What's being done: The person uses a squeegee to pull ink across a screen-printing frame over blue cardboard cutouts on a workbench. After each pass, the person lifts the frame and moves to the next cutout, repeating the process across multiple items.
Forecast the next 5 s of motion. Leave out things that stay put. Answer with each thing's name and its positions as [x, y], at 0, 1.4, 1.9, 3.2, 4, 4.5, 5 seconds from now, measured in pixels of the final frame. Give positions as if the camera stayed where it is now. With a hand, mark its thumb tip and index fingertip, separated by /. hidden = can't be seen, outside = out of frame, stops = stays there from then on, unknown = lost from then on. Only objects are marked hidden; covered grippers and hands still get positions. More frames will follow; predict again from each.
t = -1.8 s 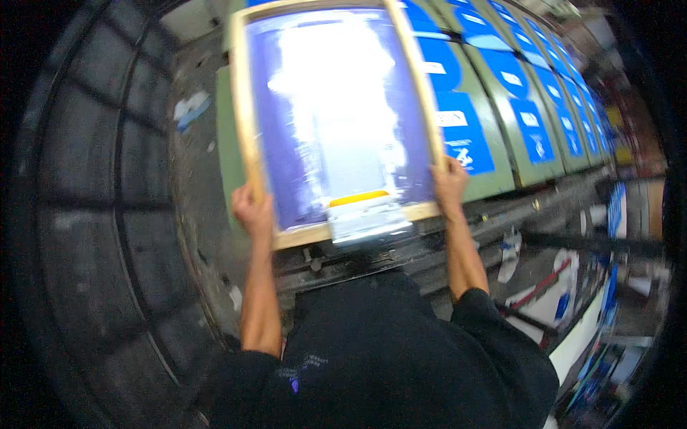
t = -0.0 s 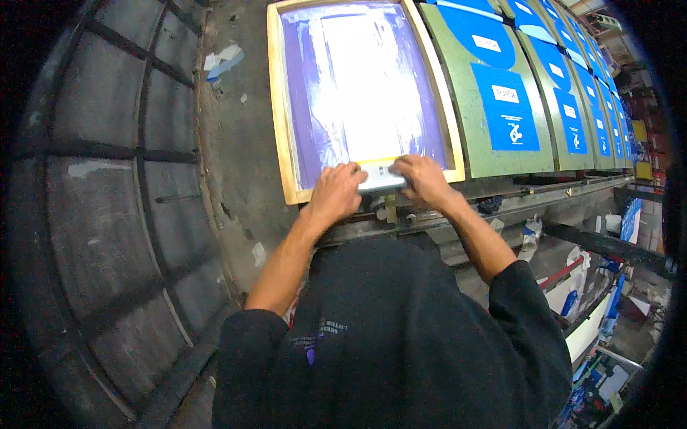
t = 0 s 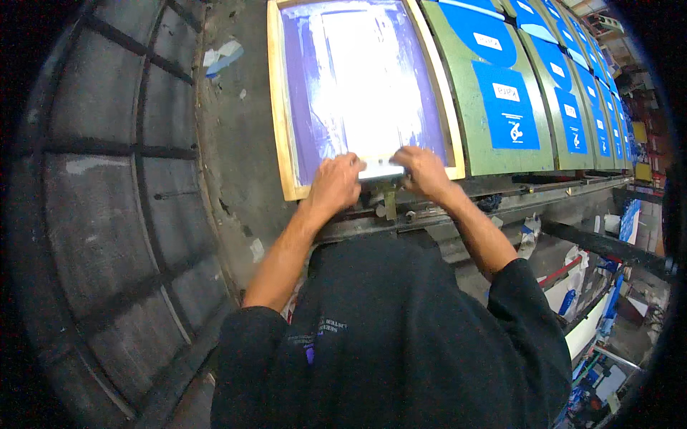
wooden screen-printing frame with purple mesh: [361, 84] [361, 84] [361, 84] [361, 84] [361, 84] [387, 103] [342, 84]
metal squeegee with yellow blade: [378, 168] [356, 41] [357, 55] [371, 119] [379, 180] [411, 200] [343, 196]
left hand: [355, 182]/[362, 164] [317, 41]/[322, 29] [325, 63]/[328, 53] [345, 131]/[346, 120] [345, 183]/[327, 162] [327, 179]/[319, 170] [261, 156]/[260, 145]
right hand: [405, 178]/[396, 158] [390, 41]/[382, 31] [382, 59]/[377, 45] [399, 125]/[394, 114] [409, 191]/[406, 172] [464, 162]/[473, 157] [428, 160]/[441, 159]

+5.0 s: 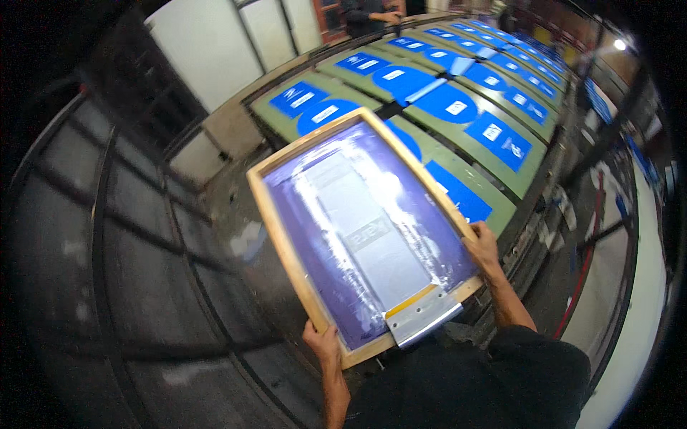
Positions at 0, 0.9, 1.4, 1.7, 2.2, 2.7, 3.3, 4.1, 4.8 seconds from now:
wooden screen-printing frame with purple mesh: [363, 227] [285, 152] [326, 109] [342, 97] [374, 110] [413, 160] [433, 248] [427, 262] [429, 269]
metal squeegee with yellow blade: [422, 315] [301, 249] [308, 195] [320, 188] [329, 190] [336, 211] [350, 239] [343, 233] [349, 243]
left hand: [331, 325]/[324, 316] [236, 242]/[236, 229] [264, 163]/[270, 153] [285, 148]/[290, 140] [320, 135]/[327, 131] [372, 143]/[383, 143] [423, 186]/[439, 190] [415, 192]/[428, 200] [421, 198]/[439, 201]
right hand: [464, 238]/[471, 228] [370, 171]/[383, 174] [398, 161]/[410, 173] [411, 171]/[423, 185] [411, 217]/[418, 231] [376, 296]/[381, 314] [335, 328]/[335, 345] [323, 316]/[322, 333] [329, 318]/[327, 334]

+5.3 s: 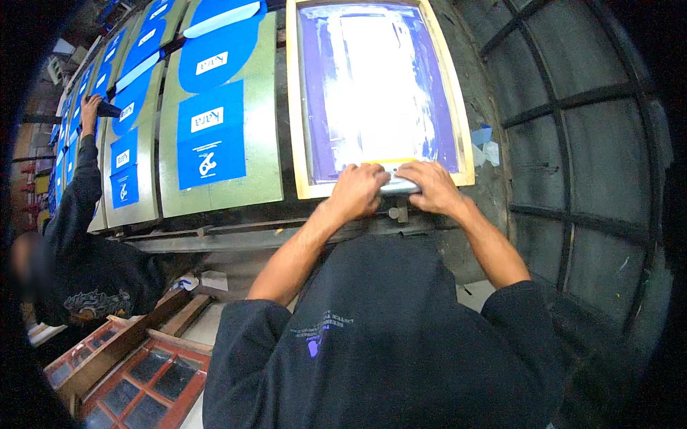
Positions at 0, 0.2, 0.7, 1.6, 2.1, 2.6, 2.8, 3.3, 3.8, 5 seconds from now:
metal squeegee with yellow blade: [395, 180] [397, 157] [416, 127] [440, 97] [452, 62] [438, 36] [423, 34] [424, 28] [363, 16] [385, 103]
left hand: [375, 197]/[385, 177] [372, 169]/[377, 154] [398, 134]/[404, 104] [282, 222]/[254, 216] [287, 231]/[258, 226] [287, 245]/[258, 237] [286, 243]/[257, 237] [265, 220]/[235, 215] [348, 16]/outside [361, 112]/[360, 103]
right hand: [414, 196]/[399, 173] [421, 164]/[413, 152] [429, 143]/[427, 130] [432, 94]/[442, 84] [456, 65]/[457, 61] [435, 36]/[446, 33] [421, 36]/[432, 32] [433, 30]/[433, 27] [383, 18]/[371, 6] [413, 107]/[404, 101]

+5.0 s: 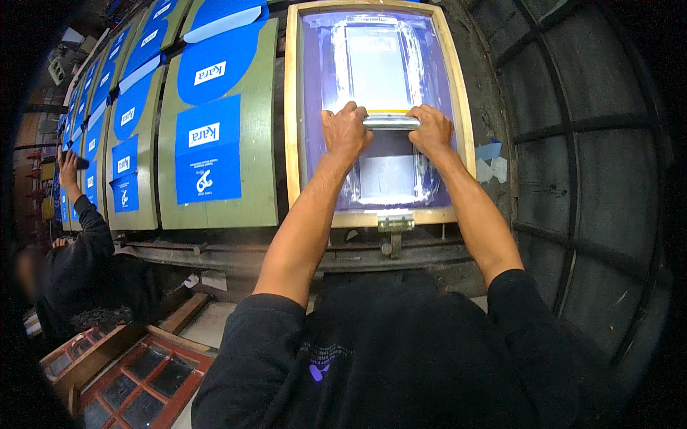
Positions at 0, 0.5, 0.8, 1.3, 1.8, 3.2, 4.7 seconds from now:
wooden screen-printing frame with purple mesh: [378, 107] [378, 107] [378, 107] [378, 107] [382, 113] [347, 101] [345, 109]
metal squeegee with yellow blade: [389, 120] [393, 166] [397, 184] [392, 210] [401, 215] [365, 210] [366, 212]
left hand: [362, 129]/[363, 119] [366, 177]/[366, 163] [370, 198]/[369, 184] [375, 241]/[366, 211] [302, 179]/[293, 162] [260, 175]/[248, 159] [335, 225]/[339, 213]
right hand: [418, 125]/[409, 118] [421, 170]/[413, 162] [423, 189]/[417, 179] [419, 229]/[416, 209] [468, 179]/[480, 172] [440, 162]/[450, 157] [400, 217]/[391, 206]

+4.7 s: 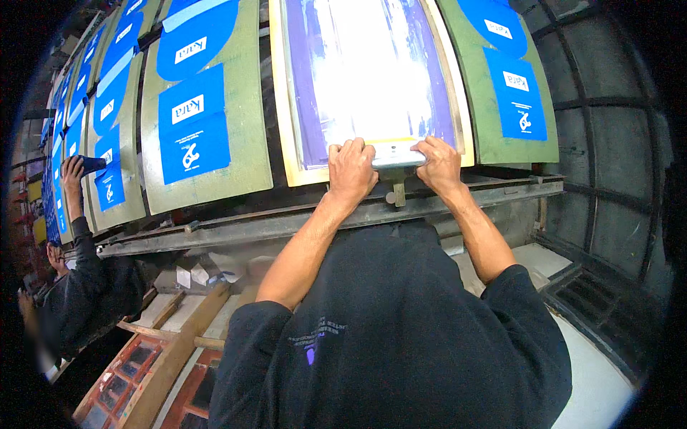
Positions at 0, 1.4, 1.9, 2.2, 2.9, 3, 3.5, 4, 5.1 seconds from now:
wooden screen-printing frame with purple mesh: [367, 75] [367, 75] [367, 75] [367, 75] [367, 75] [367, 75] [367, 75] [369, 70] [366, 48]
metal squeegee with yellow blade: [395, 154] outside [368, 15] [379, 52] [394, 147] [396, 155] [395, 162] [399, 167] [398, 153]
left hand: [366, 167]/[370, 155] outside [340, 19]/[342, 12] [348, 57]/[350, 52] [364, 156]/[366, 144] [366, 165]/[368, 153] [379, 193]/[373, 167] [297, 140]/[284, 130] [291, 124]/[286, 120]
right hand: [425, 160]/[417, 150] outside [394, 18]/[386, 11] [405, 55]/[396, 47] [420, 147]/[415, 137] [421, 154]/[416, 145] [427, 179]/[418, 160] [460, 123]/[472, 120] [466, 110]/[474, 106]

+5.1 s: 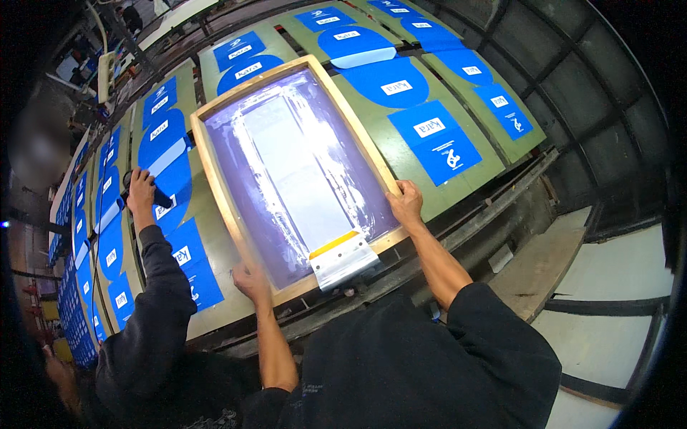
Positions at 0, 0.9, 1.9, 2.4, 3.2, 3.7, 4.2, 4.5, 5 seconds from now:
wooden screen-printing frame with purple mesh: [295, 174] [302, 192] stops
metal squeegee with yellow blade: [342, 260] [340, 261] [337, 259] [283, 149] [265, 117] [279, 149] [304, 199] [318, 225] [338, 263]
left hand: [255, 265]/[251, 262] [261, 263]/[249, 258] [318, 277]/[317, 265] [264, 165]/[261, 155] [246, 129]/[247, 123] [263, 161]/[262, 154] [288, 213]/[285, 205] [300, 240]/[297, 232] [320, 278]/[318, 270]
right hand: [388, 194]/[394, 186] [382, 201]/[390, 191] [360, 252]/[350, 247] [304, 144]/[297, 134] [279, 111]/[275, 107] [295, 142]/[290, 137] [324, 192]/[317, 188] [338, 220]/[332, 215] [360, 255]/[352, 251]

